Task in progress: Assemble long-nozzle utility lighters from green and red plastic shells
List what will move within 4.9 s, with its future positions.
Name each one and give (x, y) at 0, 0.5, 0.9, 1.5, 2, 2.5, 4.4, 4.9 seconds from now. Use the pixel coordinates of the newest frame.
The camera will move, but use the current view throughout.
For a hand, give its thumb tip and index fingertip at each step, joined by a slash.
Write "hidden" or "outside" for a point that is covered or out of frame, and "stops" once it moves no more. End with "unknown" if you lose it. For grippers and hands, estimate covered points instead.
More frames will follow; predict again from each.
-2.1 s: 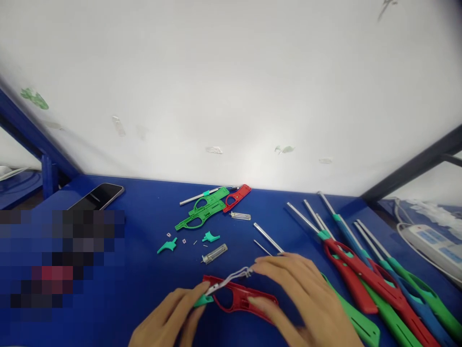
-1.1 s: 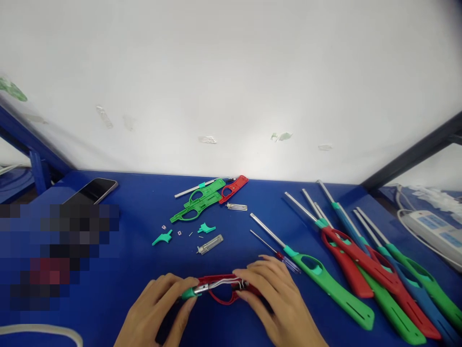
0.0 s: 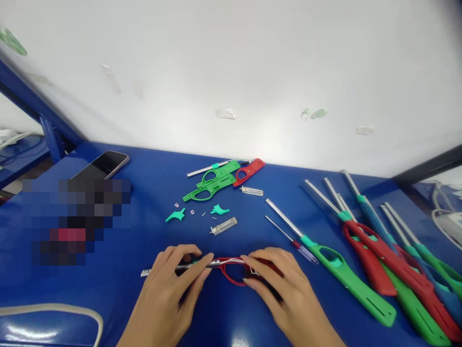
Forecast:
metal nozzle with teal collar and wires: (192, 265) (193, 263) (197, 264) (200, 263) (200, 261) (200, 262) (204, 261) (205, 261)
left hand: (200, 268)/(215, 254) (206, 260)/(218, 260) (208, 254)/(219, 263) (210, 255)/(219, 264) (211, 255)/(218, 262) (211, 256)/(219, 263) (212, 260)/(229, 256) (207, 262)/(225, 255)
right hand: (250, 277)/(242, 260) (251, 277)/(242, 261) (252, 275)/(241, 260) (254, 275)/(244, 256) (259, 271)/(257, 268) (260, 268)/(257, 267) unknown

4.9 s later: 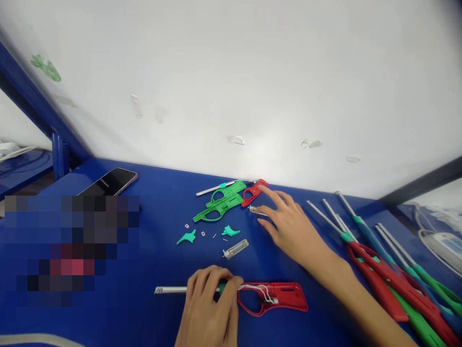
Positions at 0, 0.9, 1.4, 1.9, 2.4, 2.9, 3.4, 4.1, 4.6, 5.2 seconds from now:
red lighter shell half: (269, 296) (269, 296) (269, 296) (269, 296) (269, 296) (264, 292) (260, 287) (264, 296) (263, 332) (265, 330)
metal nozzle with teal collar and wires: (219, 288) (228, 289) (219, 287) (219, 287) (219, 287) (219, 287) (219, 287) (219, 287) (219, 287) (219, 322)
teal plastic trigger: (230, 231) (230, 231) (229, 231) (260, 240) (262, 331) (246, 279) (246, 278) (249, 276) (253, 324) outside
clear fuel tank: (236, 249) (248, 249) (255, 251) stops
left hand: (224, 290)/(242, 281) (223, 284)/(235, 272) (169, 281)/(169, 250) (179, 280)/(175, 248) (250, 331)/(274, 325) (260, 296)/(251, 292) (256, 294)/(260, 270) (271, 297)/(259, 281) (258, 334)/(255, 331) outside/(272, 344)
right hand: (263, 219)/(254, 213) (253, 250)/(254, 240) (235, 242)/(234, 227) (275, 253)/(273, 257) (279, 342)/outside (282, 297)/(275, 303) (267, 298)/(271, 301) (278, 314)/(273, 311) outside outside/(275, 343)

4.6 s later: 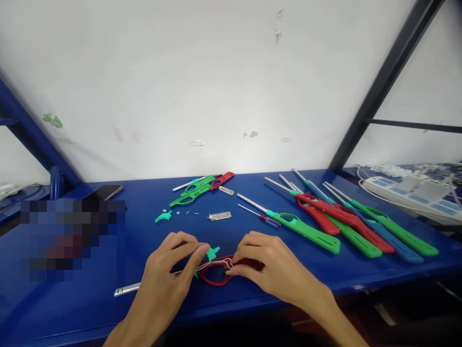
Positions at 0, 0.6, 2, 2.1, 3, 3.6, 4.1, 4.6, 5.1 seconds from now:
metal nozzle with teal collar and wires: (180, 274) (189, 262) (185, 268) (184, 268) (190, 270) (191, 267) (187, 270) (147, 272) (147, 273)
teal plastic trigger: (212, 254) (219, 266) (222, 267) (222, 268) (222, 271) (223, 271) (222, 268) stops
left hand: (206, 245)/(210, 253) (208, 260)/(220, 253) (207, 261)/(218, 261) (206, 262)/(218, 262) (202, 264)/(223, 261) (202, 259)/(224, 261) (206, 262)/(221, 260) stops
right hand: (228, 270)/(230, 270) (230, 263)/(232, 266) (226, 280)/(235, 267) stops

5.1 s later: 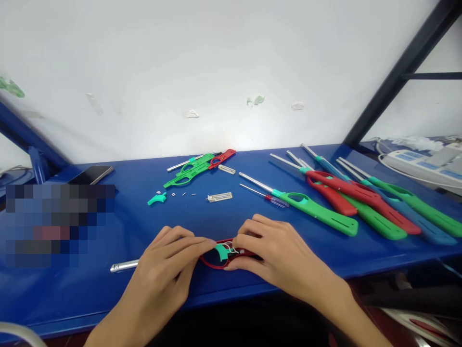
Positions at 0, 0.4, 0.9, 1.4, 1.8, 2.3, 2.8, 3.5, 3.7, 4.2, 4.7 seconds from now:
red lighter shell half: (235, 253) (236, 253) (237, 250) (235, 249) (237, 252) (236, 252) (237, 256) (237, 266) (238, 267) (239, 273) (240, 277)
metal nozzle with teal collar and wires: (131, 264) (185, 255) (138, 266) (134, 268) (136, 272) (138, 269) (194, 257) (133, 283) (133, 282) (129, 290) (124, 297)
teal plastic trigger: (222, 252) (224, 253) (227, 251) (226, 251) (228, 255) (228, 254) (227, 254) (230, 259) (230, 259) (232, 266) (232, 269)
left hand: (201, 246)/(218, 244) (203, 250)/(221, 250) (212, 243)/(226, 246) (210, 241)/(225, 244) (206, 246)/(231, 247) (208, 249)/(232, 245) (211, 256)/(229, 246) (213, 256)/(228, 251) (212, 255)/(228, 253) (220, 265)/(228, 263) (213, 273)/(230, 264)
right hand: (227, 266)/(235, 255) (227, 265)/(233, 255) (238, 257)/(233, 251) (238, 249)/(231, 250) (236, 252)/(235, 254) (239, 252)/(236, 254) (239, 250)/(237, 252) (239, 262)/(240, 250) (240, 262)/(237, 253) (240, 261)/(243, 257) (241, 268)/(243, 264)

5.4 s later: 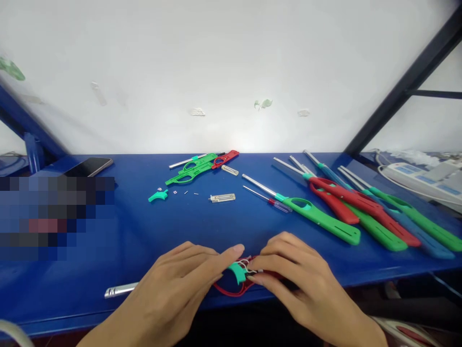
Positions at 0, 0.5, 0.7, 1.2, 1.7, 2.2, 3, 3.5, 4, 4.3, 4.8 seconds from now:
red lighter shell half: (248, 280) (251, 275) (251, 275) (248, 273) (250, 270) (251, 271) (248, 272) (253, 269) (252, 266) (254, 266) (252, 271)
metal nozzle with teal collar and wires: (128, 288) (137, 276) (140, 275) (192, 266) (196, 268) (197, 268) (196, 265) (161, 273) (164, 271) (166, 271) (190, 264)
teal plastic trigger: (239, 273) (238, 276) (238, 276) (236, 272) (237, 271) (237, 272) (234, 273) (225, 267) (229, 272) (230, 272) (231, 267)
left hand: (209, 275)/(237, 254) (212, 274)/(236, 252) (207, 273)/(236, 256) (205, 267)/(237, 260) (200, 267)/(239, 271) (195, 273)/(240, 278) (208, 269)/(242, 269) (239, 279)/(257, 273) (219, 276)/(257, 278) (231, 286)/(258, 281) (223, 288)/(248, 278)
right hand: (255, 274)/(248, 271) (254, 284)/(256, 275) (254, 287)/(260, 280) (257, 282)/(254, 279) (267, 283)/(254, 276) (270, 281)/(254, 275) (273, 280)/(250, 272) (270, 285)/(250, 271) (269, 288)/(263, 287) stops

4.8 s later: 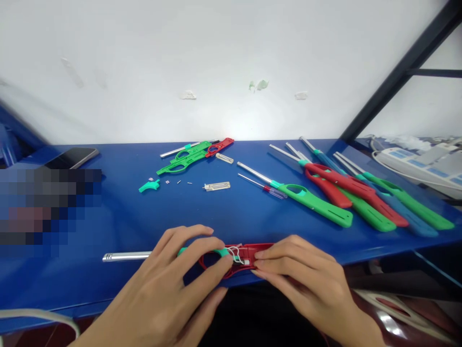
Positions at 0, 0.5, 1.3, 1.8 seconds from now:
metal nozzle with teal collar and wires: (181, 253) (153, 257) (186, 254) (190, 256)
left hand: (216, 275)/(241, 264) (217, 285)/(237, 267) (185, 257)/(197, 247) (181, 255)/(200, 251)

